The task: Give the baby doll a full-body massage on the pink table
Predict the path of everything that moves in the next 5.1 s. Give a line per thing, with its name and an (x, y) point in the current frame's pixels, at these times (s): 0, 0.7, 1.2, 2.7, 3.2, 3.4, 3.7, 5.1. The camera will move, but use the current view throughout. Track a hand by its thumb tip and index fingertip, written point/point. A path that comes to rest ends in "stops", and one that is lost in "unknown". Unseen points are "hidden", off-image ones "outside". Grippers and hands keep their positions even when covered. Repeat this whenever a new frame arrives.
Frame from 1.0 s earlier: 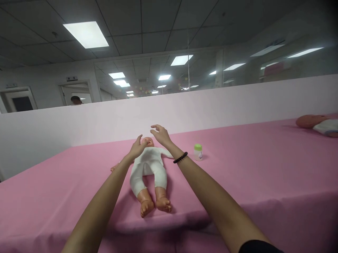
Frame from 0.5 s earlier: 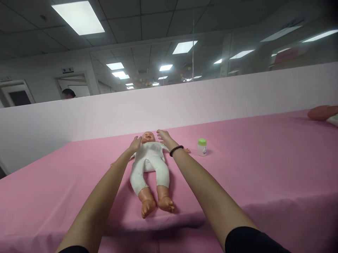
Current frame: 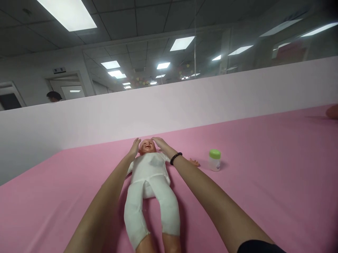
right hand: (152, 140)/(152, 141) (149, 144)/(148, 140) (149, 143)/(147, 140) (149, 143)/(148, 140) (148, 143)/(148, 138) (147, 149)/(149, 138) (148, 154)/(151, 138) (148, 153)/(149, 139)

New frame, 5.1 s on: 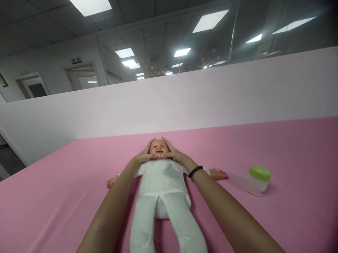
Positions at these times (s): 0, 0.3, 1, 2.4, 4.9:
baby doll in white onesie: (161, 188) (161, 188) (162, 187) (166, 197) (163, 190)
small clear bottle with green cap: (258, 181) (258, 181) (258, 181) (227, 192) (246, 189)
left hand: (158, 156)/(155, 138) (158, 157)/(156, 138) (158, 157)/(153, 138) (149, 151)/(166, 153) (160, 172)/(161, 166)
right hand: (161, 156)/(163, 138) (162, 156)/(163, 138) (161, 154)/(162, 138) (214, 185)/(214, 173) (160, 173)/(166, 163)

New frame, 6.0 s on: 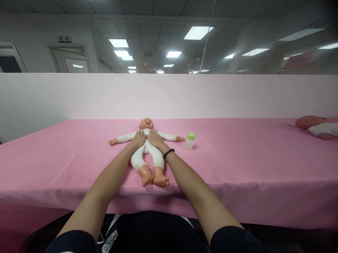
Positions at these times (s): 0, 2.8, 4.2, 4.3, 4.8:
left hand: (145, 136)/(147, 134) (146, 135)/(143, 138) (123, 132)/(114, 125) (124, 131)/(112, 125) (138, 137)/(143, 133)
right hand: (147, 135)/(150, 130) (148, 134)/(149, 137) (169, 128)/(177, 122) (169, 128)/(177, 122) (156, 138)/(150, 134)

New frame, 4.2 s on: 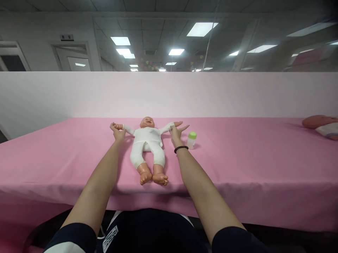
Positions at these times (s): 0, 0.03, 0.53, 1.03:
left hand: (125, 130)/(115, 123) (125, 129)/(113, 123) (139, 135)/(144, 131) (126, 128)/(124, 127)
right hand: (170, 127)/(179, 120) (170, 127)/(179, 120) (157, 137)/(151, 132) (173, 127)/(177, 125)

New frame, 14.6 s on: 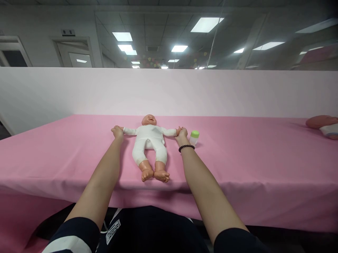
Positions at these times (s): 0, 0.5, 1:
right hand: (174, 123)/(174, 125) (174, 124)/(174, 127) (172, 116)/(171, 119)

